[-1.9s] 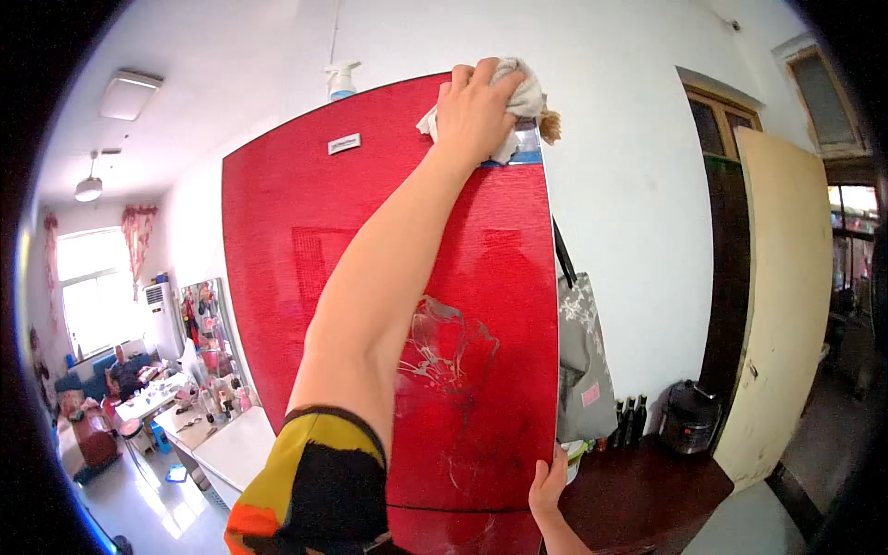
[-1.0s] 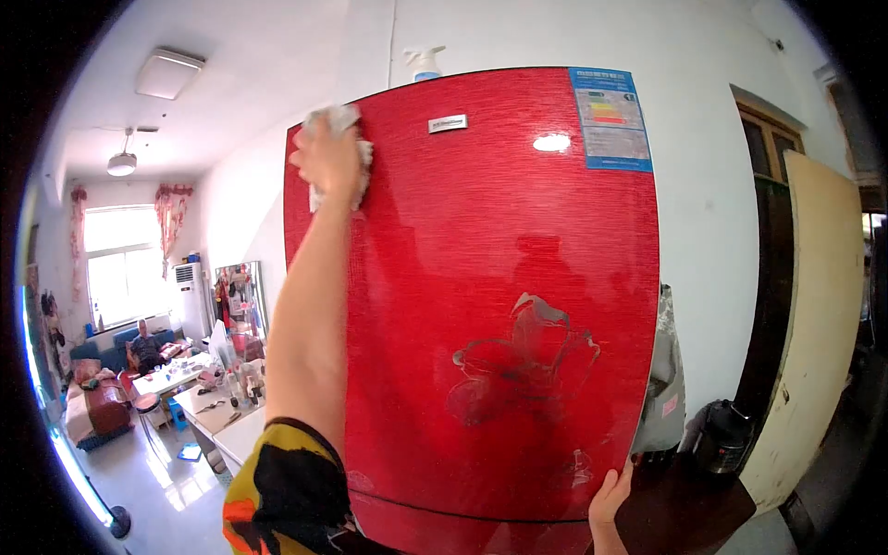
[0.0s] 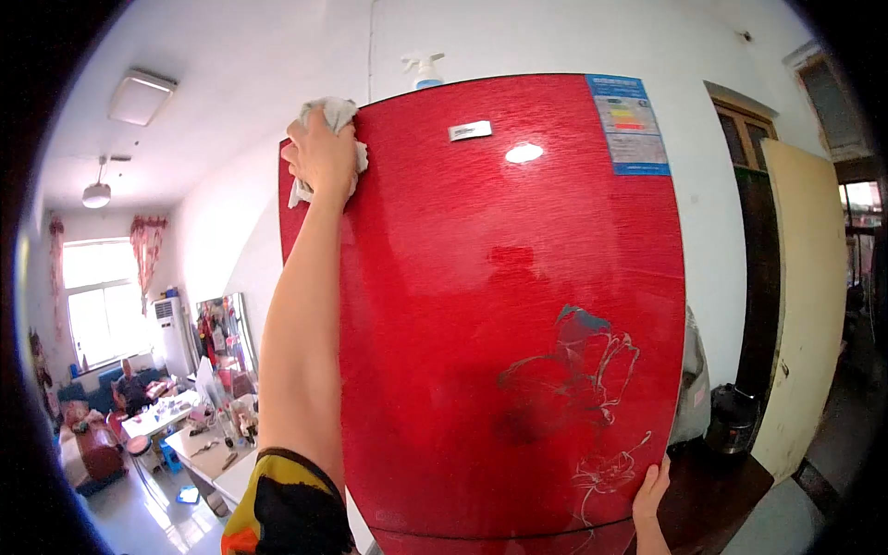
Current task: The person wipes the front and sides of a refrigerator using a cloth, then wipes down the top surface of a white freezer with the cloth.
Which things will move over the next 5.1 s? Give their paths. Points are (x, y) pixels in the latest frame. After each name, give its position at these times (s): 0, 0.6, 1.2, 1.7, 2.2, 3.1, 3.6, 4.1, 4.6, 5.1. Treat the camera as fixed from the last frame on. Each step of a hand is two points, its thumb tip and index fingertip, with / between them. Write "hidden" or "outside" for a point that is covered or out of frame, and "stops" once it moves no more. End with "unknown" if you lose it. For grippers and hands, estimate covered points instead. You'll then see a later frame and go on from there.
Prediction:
white cleaning cloth: (333, 139) (407, 118) (655, 249) (673, 294) (469, 119) (386, 217) (493, 345) (381, 338) (370, 366) (429, 527)
left hand: (349, 120)/(320, 104) (420, 90)/(396, 68) (647, 245)/(685, 231) (671, 280)/(706, 266) (466, 127)/(462, 89) (394, 203)/(380, 172) (471, 353)/(508, 338) (381, 357)/(377, 326) (365, 357)/(363, 317) (438, 536)/(441, 531)
right hand: (658, 458)/(657, 443) (653, 461)/(657, 445) (650, 461)/(654, 445) (652, 461)/(653, 445) (651, 461)/(653, 445) (659, 460)/(664, 443) (661, 458)/(665, 442) (670, 457)/(676, 440) (671, 455)/(677, 439) (679, 450)/(690, 439)

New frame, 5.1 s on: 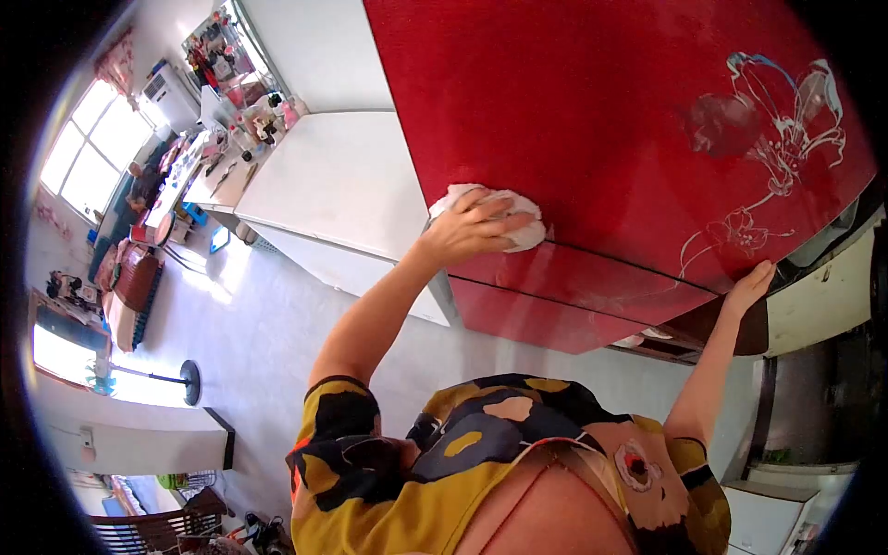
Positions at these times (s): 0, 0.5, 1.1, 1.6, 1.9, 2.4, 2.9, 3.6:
white cleaning cloth: (497, 218) (448, 150) (471, 182) (694, 227) (664, 267) (446, 246) (450, 241) (587, 248)
left hand: (506, 233)/(511, 226) (443, 166)/(454, 150) (489, 188)/(449, 154) (690, 244)/(708, 237) (673, 287)/(681, 285) (444, 233)/(414, 216) (427, 218)/(441, 208) (594, 260)/(609, 254)
right hand: (768, 258)/(772, 253) (771, 261)/(773, 255) (769, 262)/(765, 249) (758, 256)/(757, 243) (755, 252)/(760, 238) (760, 257)/(765, 242) (760, 261)/(767, 248) (763, 260)/(768, 253)

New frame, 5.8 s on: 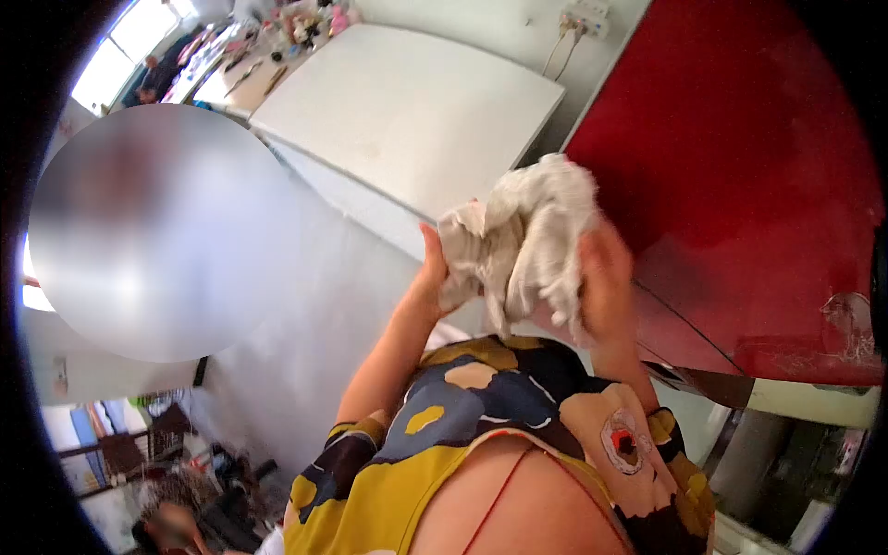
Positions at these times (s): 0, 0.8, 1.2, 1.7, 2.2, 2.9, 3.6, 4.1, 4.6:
white cleaning cloth: (524, 243) (549, 191) (647, 31) (518, 252) (565, 156) (535, 154) (580, 127) (593, 159) (546, 228)
left hand: (415, 213)/(485, 215) (541, 219)/(567, 156) (647, 69)/outside (535, 244)/(537, 245) (558, 121)/(582, 158) (532, 95)/(565, 130) (581, 86)/(595, 138) (570, 146)/(593, 169) (537, 216)/(542, 227)
right hand: (572, 232)/(558, 208) (702, 76)/(787, 69) (706, 76)/(808, 92) (710, 83)/(799, 85) (718, 105)/(786, 93) (685, 86)/(726, 50) (667, 76)/(780, 88) (705, 128)/(815, 180) (705, 132)/(807, 187)

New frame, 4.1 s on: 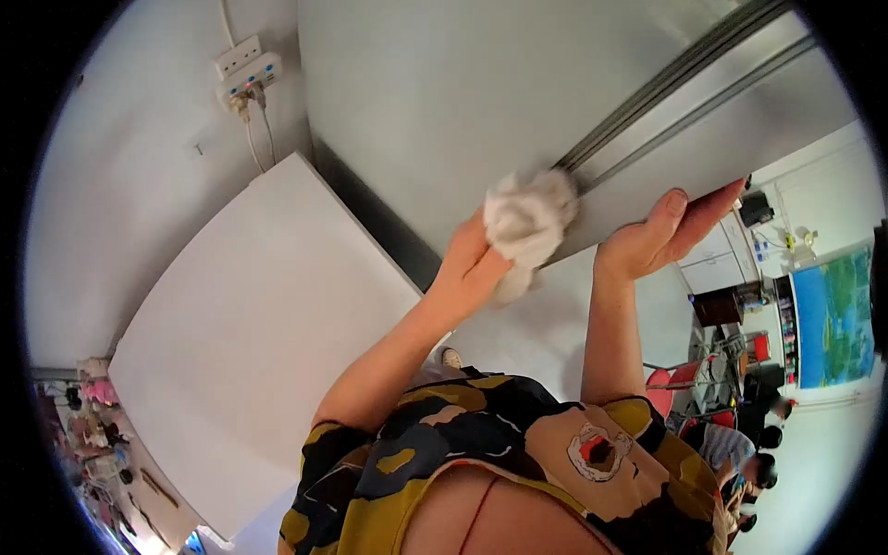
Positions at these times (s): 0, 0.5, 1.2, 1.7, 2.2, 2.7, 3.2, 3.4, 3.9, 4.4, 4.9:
white cleaning cloth: (529, 222) (474, 265) (526, 236) (642, 157) (641, 156) hidden hidden hidden hidden (680, 176) hidden
left hand: (515, 237)/(526, 223) (464, 270)/(465, 266) (513, 262)/(535, 234) (631, 189)/(659, 141) (634, 184)/(651, 120) unknown
right hand: (680, 190)/(739, 167) (679, 191)/(736, 175) (679, 193)/(730, 179) (665, 203)/(717, 179) (647, 197)/(708, 170) (625, 180)/(687, 161) (613, 180)/(672, 153) (610, 178)/(673, 156) (707, 195)/(737, 166) unknown

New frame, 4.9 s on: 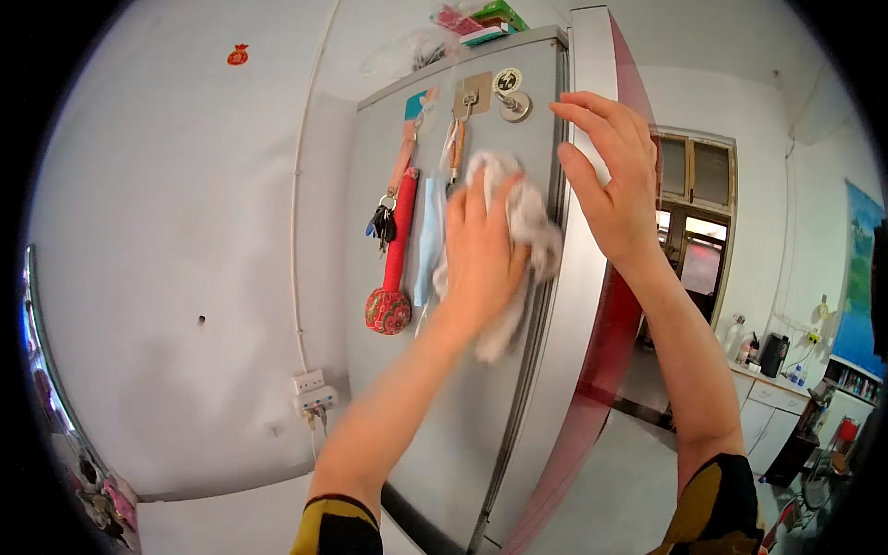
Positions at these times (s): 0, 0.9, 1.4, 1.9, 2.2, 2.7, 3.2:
white cleaning cloth: (516, 243) (530, 157) (494, 382) (429, 351) (410, 352) (402, 310) (391, 382)
left hand: (515, 232)/(517, 174) (550, 123)/(561, 75) (509, 406)/(509, 361) (436, 345)/(421, 309) (411, 344)/(394, 314) (405, 306)/(393, 269) (398, 376)/(380, 350)
right hand: (572, 146)/(563, 108) (581, 145)/(570, 117) (600, 143)/(587, 113) (589, 143)/(568, 119) (589, 141)/(569, 124) (589, 144)/(568, 137) (583, 147)/(562, 140)

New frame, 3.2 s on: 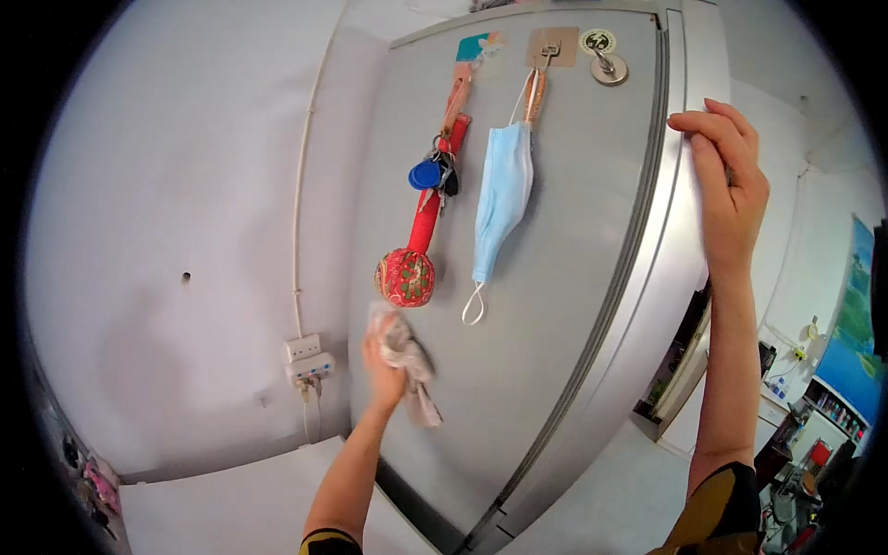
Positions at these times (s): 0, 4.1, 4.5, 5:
white cleaning cloth: (402, 355) (371, 446) (344, 392) (343, 442)
left hand: (410, 349)/(392, 318) (357, 430)/(361, 434) (353, 388)/(347, 397) (346, 424)/(347, 433)
right hand: (698, 137)/(676, 123) (740, 100)/(728, 79) (753, 94)/(739, 74) (760, 92)/(748, 72)

